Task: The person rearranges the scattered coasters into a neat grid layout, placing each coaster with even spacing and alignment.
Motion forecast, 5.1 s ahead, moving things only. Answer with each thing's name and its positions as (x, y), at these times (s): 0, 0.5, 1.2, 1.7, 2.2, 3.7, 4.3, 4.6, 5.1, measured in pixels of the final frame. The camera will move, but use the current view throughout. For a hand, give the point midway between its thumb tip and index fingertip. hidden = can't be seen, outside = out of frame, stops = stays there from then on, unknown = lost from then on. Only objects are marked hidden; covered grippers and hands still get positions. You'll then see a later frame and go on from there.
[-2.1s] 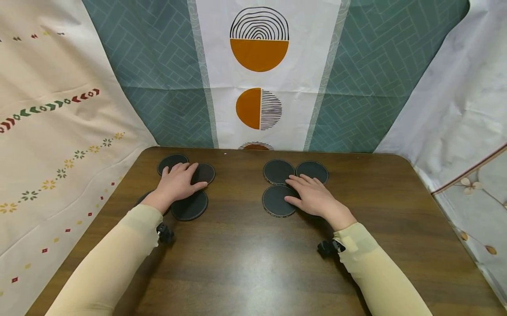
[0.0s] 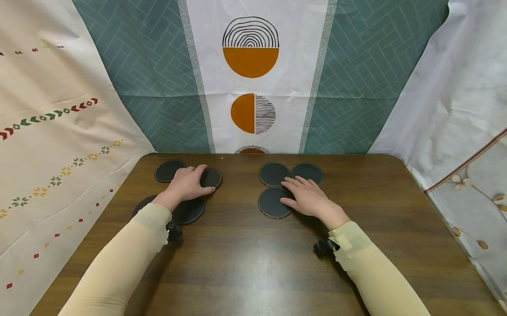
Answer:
dark brown round coaster: (208, 179) (226, 176) (240, 176) stops
left hand: (207, 177) (226, 175) (240, 174) (244, 173) (245, 173) unknown

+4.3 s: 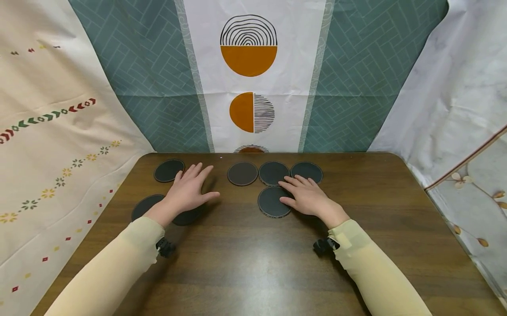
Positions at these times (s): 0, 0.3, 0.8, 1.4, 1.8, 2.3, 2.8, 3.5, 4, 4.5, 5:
black round coaster: (187, 209) (187, 209) (187, 209) (187, 209) (187, 209) (187, 209) (188, 209) (200, 206) (212, 203) (223, 203) (234, 203)
left hand: (212, 180) (205, 186) (194, 199) (190, 206) (188, 207) (187, 208) (188, 207) (199, 204) (211, 202) (223, 201) (235, 201)

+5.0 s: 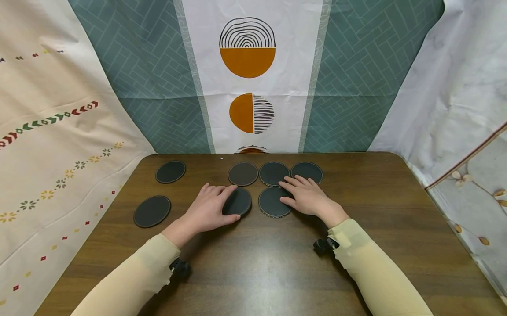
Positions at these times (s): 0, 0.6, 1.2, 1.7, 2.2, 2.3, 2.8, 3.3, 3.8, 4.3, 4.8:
left hand: (235, 201) (241, 202) (242, 201) (243, 201) (243, 203) (242, 202) (224, 197) (198, 197) (182, 199) (170, 203) (162, 206)

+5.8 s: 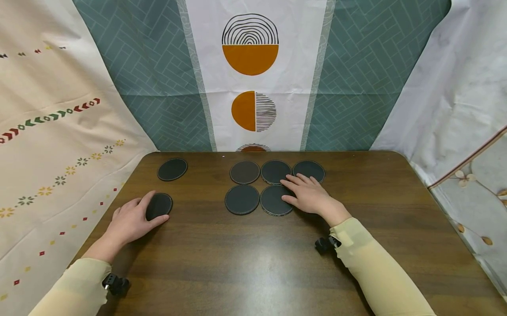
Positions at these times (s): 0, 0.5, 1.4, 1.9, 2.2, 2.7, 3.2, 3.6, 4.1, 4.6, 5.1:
black round coaster: (154, 208) (156, 209) (164, 204) (178, 200) (187, 198) (199, 197) (205, 196) stops
left hand: (159, 205) (159, 205) (166, 202) (179, 198) (188, 196) (200, 194) (206, 194) (209, 194) (210, 194) (210, 195) (207, 192)

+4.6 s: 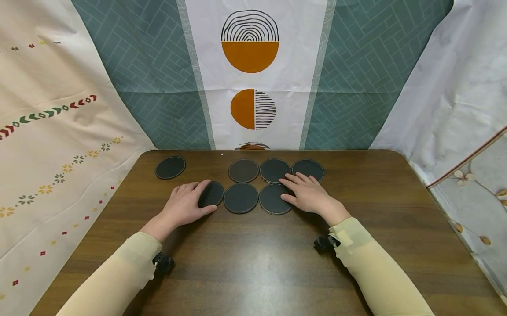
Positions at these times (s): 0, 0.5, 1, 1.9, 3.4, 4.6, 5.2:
left hand: (209, 194) (206, 191) (194, 179) (179, 168) (171, 167) stops

